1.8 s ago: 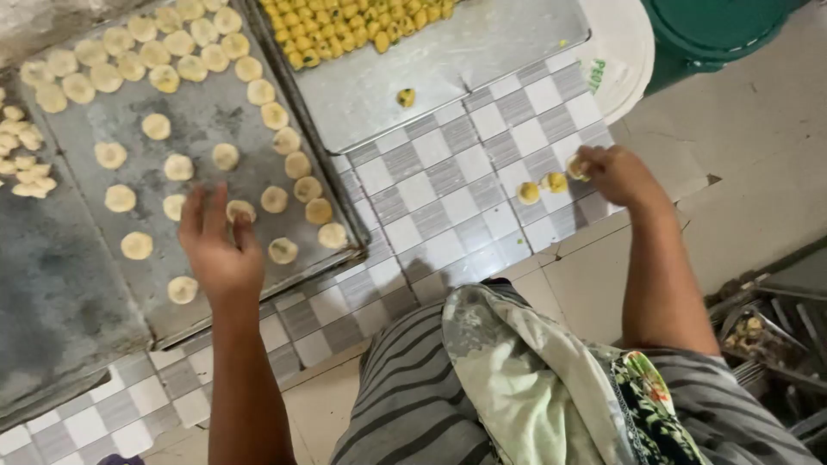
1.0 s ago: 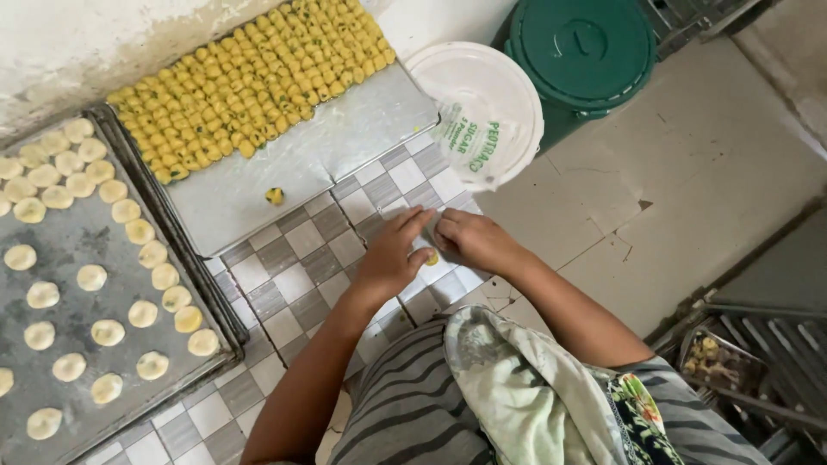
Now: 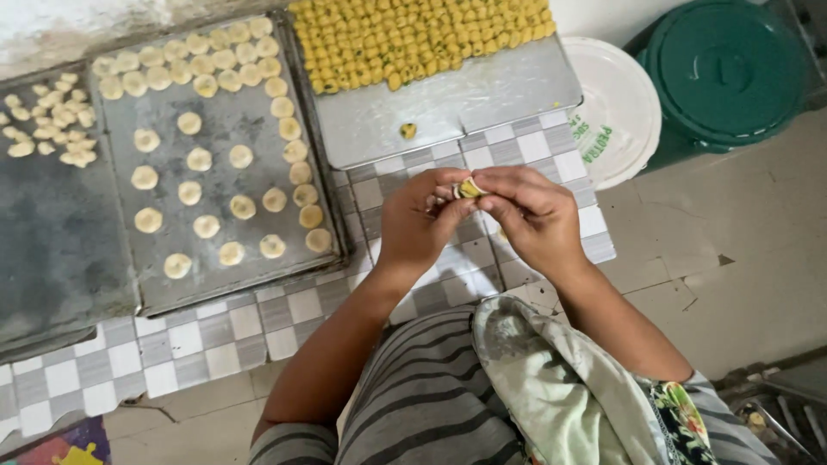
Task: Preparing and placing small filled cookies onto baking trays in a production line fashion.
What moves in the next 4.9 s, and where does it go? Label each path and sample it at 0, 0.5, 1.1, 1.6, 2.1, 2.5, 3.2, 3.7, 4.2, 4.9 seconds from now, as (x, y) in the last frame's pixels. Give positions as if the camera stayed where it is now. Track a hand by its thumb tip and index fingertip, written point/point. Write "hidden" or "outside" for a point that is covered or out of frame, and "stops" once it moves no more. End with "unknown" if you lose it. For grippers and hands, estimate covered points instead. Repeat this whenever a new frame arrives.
small dough round with yellow filling: (468, 189) (416, 207) (411, 208) (402, 179) (392, 197) (392, 197) (414, 202) (429, 198) (440, 194) (441, 194)
left hand: (476, 198)/(464, 167) (405, 224)/(392, 199) (392, 213)/(386, 193) (394, 241)/(356, 179) (368, 209)/(374, 187) (364, 203)/(373, 199) (381, 195)/(402, 210) (398, 199)/(408, 201) (401, 236)/(399, 227) (394, 245)/(395, 235)
right hand: (474, 199)/(475, 184) (412, 216)/(396, 190) (410, 208)/(382, 202) (394, 191)/(380, 172) (362, 210)/(347, 190) (370, 214)/(372, 199) (398, 216)/(392, 201) (429, 196)/(430, 187) (436, 208)/(422, 194) (395, 172)/(404, 126)

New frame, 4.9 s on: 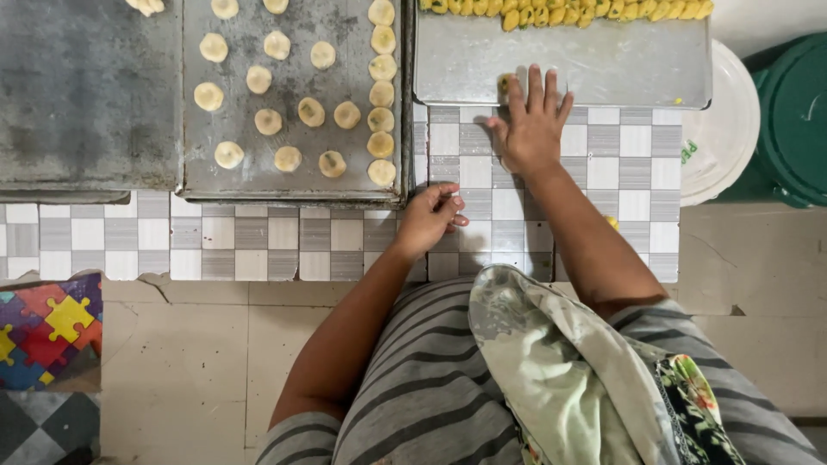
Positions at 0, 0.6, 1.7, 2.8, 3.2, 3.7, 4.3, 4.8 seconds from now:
small dough round with yellow filling: (512, 159) (511, 160) (431, 175) (334, 10) stops
small dough round with yellow filling: (611, 222) (611, 222) (611, 222) (611, 222) (611, 222) (605, 223) (694, 233) (713, 225)
left hand: (459, 198)/(459, 188) (458, 196)/(457, 186) (411, 172)/(419, 161) (340, 34)/outside (345, 49)/(330, 12) (526, 178)/(521, 130) (689, 232)/(688, 215) (707, 239)/(701, 213)
right hand: (490, 120)/(511, 71) (513, 162)/(530, 123) (418, 196)/(405, 164) (413, 247)/(420, 219) (644, 237)/(648, 224) (609, 239)/(609, 222) (683, 253)/(718, 202) (700, 233)/(717, 219)

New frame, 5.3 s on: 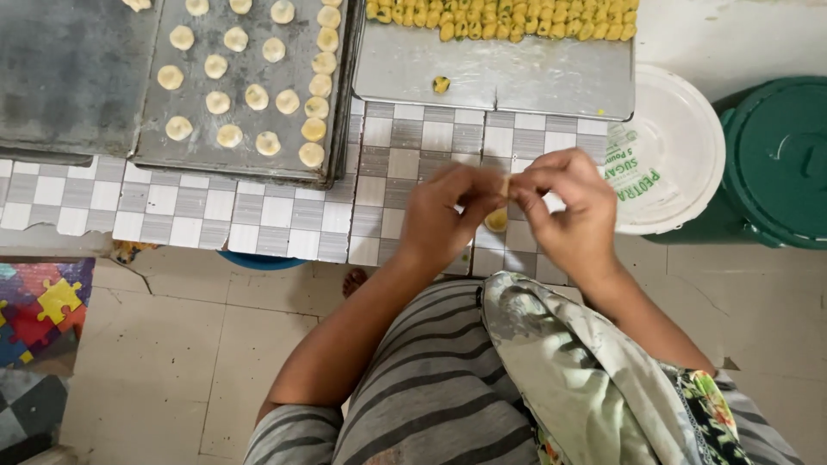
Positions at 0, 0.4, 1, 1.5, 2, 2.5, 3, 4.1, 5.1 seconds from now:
small dough round with yellow filling: (507, 187) (502, 178) (430, 172) (309, 170) (208, 164) (135, 162) (121, 172) (56, 220) (422, 168)
left hand: (502, 197)/(503, 182) (493, 192)/(489, 161) (426, 184)/(417, 168) (286, 183)/(285, 159) (230, 176)/(235, 159) (147, 167)/(164, 146) (112, 167)/(148, 163) (58, 206)/(103, 215) (223, 211)/(257, 208)
right hand: (513, 184)/(516, 181) (508, 186)/(511, 165) (437, 179)/(434, 163) (312, 176)/(303, 163) (185, 173)/(172, 160) (117, 159)/(109, 153) (111, 175)/(117, 164) (22, 240)/(11, 218) (429, 171)/(434, 164)

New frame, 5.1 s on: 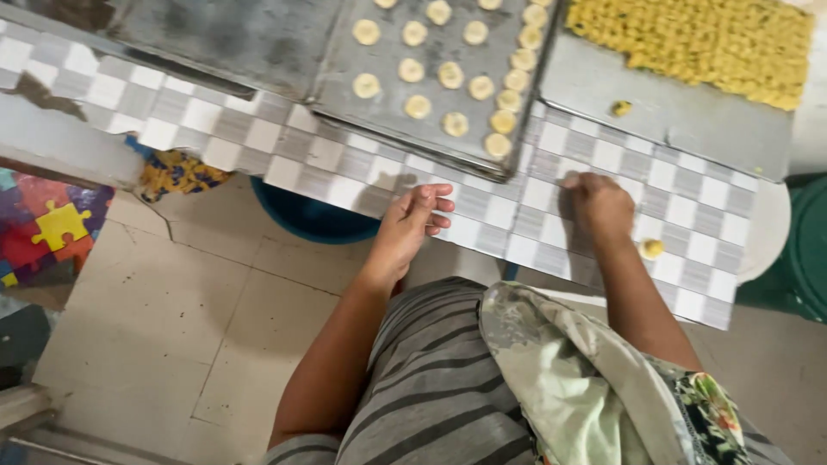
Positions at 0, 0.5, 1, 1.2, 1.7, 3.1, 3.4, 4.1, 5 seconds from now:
small dough round with yellow filling: (570, 182) (559, 187) (559, 185) (565, 186) (558, 191) (568, 189) (566, 190) (564, 193) (331, 92)
left hand: (427, 186)/(448, 189) (503, 224)/(508, 222) (490, 216)/(493, 211) (475, 210)/(477, 204) (471, 198)/(477, 197) (454, 168)/(457, 162) (459, 168)/(460, 161) (432, 168)/(434, 161) (307, 139)/(292, 115)
right hand: (576, 186)/(581, 181) (563, 196)/(564, 187) (566, 202)/(561, 180) (572, 192)/(570, 181) (554, 144)/(586, 106) (576, 184)/(569, 183) (576, 190)/(587, 172) (565, 195)/(566, 184) (358, 129)/(355, 119)

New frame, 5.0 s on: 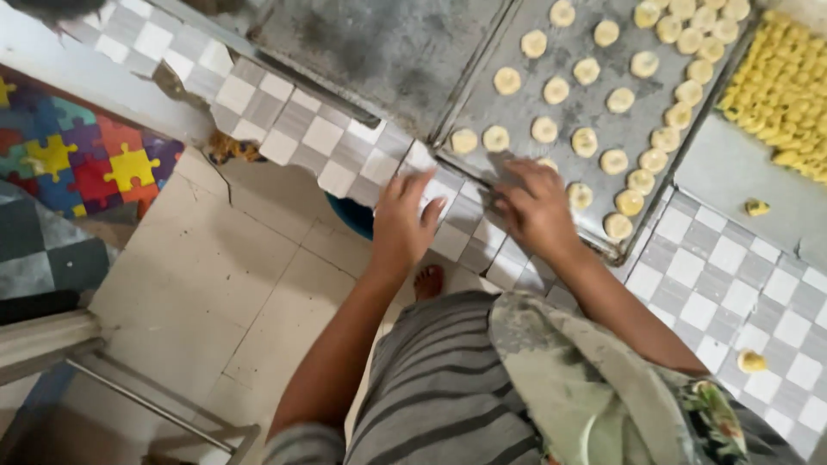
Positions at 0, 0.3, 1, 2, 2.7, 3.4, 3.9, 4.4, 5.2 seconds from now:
small dough round with yellow filling: (751, 362) (751, 362) (751, 362) (753, 368) (768, 354) (652, 289) (595, 282) (592, 291) (598, 297)
left hand: (444, 199)/(433, 172) (486, 190)/(472, 139) (554, 238)/(553, 199) (719, 388)/(724, 353) (750, 357)/(753, 325) (637, 309)/(646, 276) (592, 296)/(600, 271) (581, 301)/(581, 270) (586, 303)/(598, 288)
right hand: (497, 198)/(496, 188) (553, 231)/(552, 220) (796, 348)/(800, 338) (744, 375)/(761, 373) (762, 369)/(767, 335) (646, 291)/(672, 262) (595, 277)/(604, 265) (617, 296)/(619, 271) (599, 299)/(609, 287)

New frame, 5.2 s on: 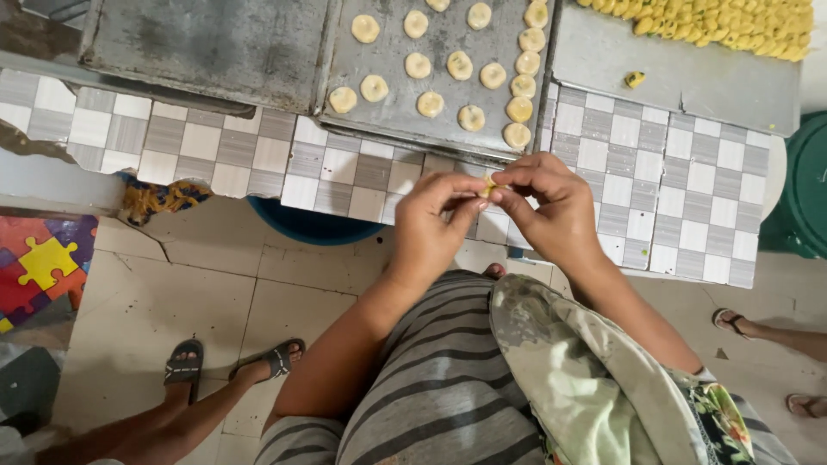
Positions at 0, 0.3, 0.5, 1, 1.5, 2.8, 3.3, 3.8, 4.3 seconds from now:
small dough round with yellow filling: (488, 189) (533, 187) (583, 168) (713, 161) (756, 177) (729, 181) (706, 184) (712, 189) (711, 181)
left hand: (481, 199)/(482, 179) (519, 203)/(533, 160) (557, 168)/(558, 139) (685, 153)/(686, 148) (748, 159)/(740, 162) (677, 179)/(669, 175) (670, 183)/(662, 175) (661, 187)/(659, 177) (664, 188)/(660, 178)
right hand: (494, 192)/(496, 176) (541, 183)/(534, 166) (598, 165)/(591, 162) (752, 165)/(778, 125) (797, 176)/(811, 150) (720, 203)/(731, 171) (699, 193)/(701, 177) (709, 196)/(699, 180) (710, 188)/(706, 180)

